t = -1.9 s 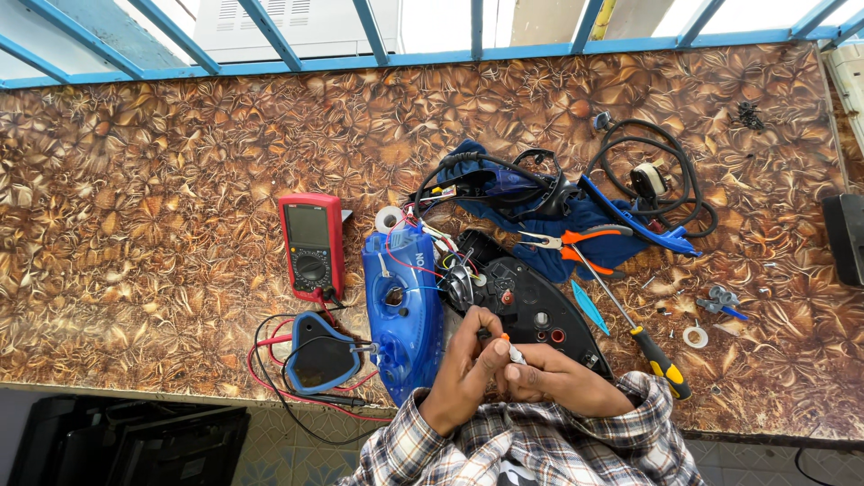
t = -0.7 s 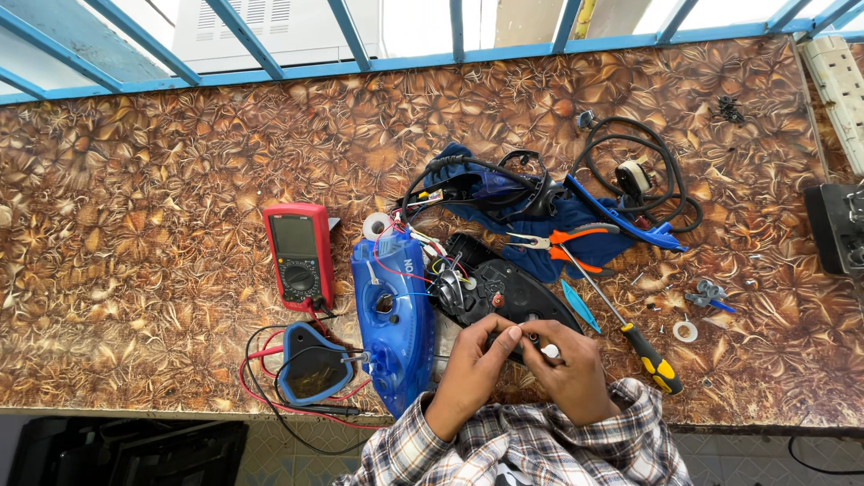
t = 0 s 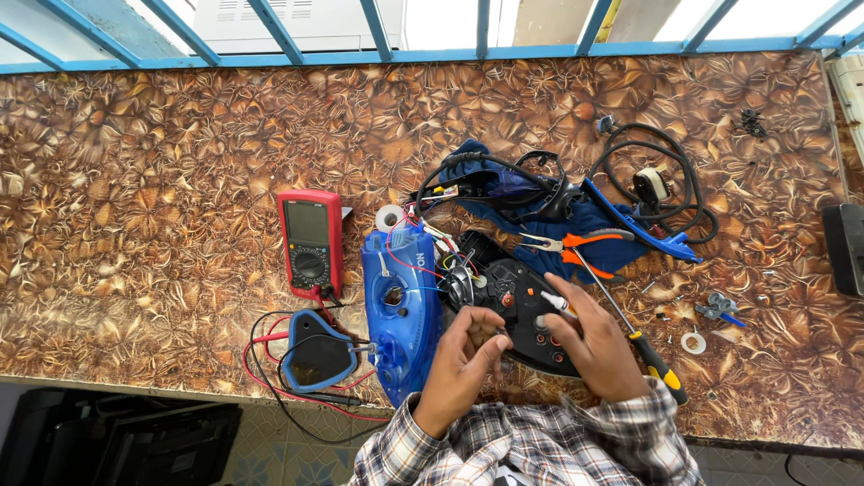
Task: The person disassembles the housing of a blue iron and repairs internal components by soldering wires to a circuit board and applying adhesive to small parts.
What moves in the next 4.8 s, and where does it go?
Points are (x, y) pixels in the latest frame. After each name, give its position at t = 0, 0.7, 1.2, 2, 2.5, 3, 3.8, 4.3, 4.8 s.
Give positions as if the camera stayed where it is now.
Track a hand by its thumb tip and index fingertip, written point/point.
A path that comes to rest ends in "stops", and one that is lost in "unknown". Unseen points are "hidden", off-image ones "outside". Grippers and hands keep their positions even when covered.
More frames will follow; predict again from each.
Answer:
small super glue tube: (564, 308) (559, 366) (552, 365) (549, 366) (548, 368) (556, 368) stops
left hand: (503, 336)/(505, 322) (507, 358)/(495, 351) (505, 346)/(492, 344) (510, 349)/(492, 349) (510, 351)/(492, 350) (509, 350)/(497, 349) (505, 343)/(498, 343) stops
right hand: (544, 320)/(545, 285) (574, 379)/(576, 366) (553, 382)/(563, 365) (552, 383)/(561, 369) (552, 386)/(559, 370) (561, 381)/(565, 369) stops

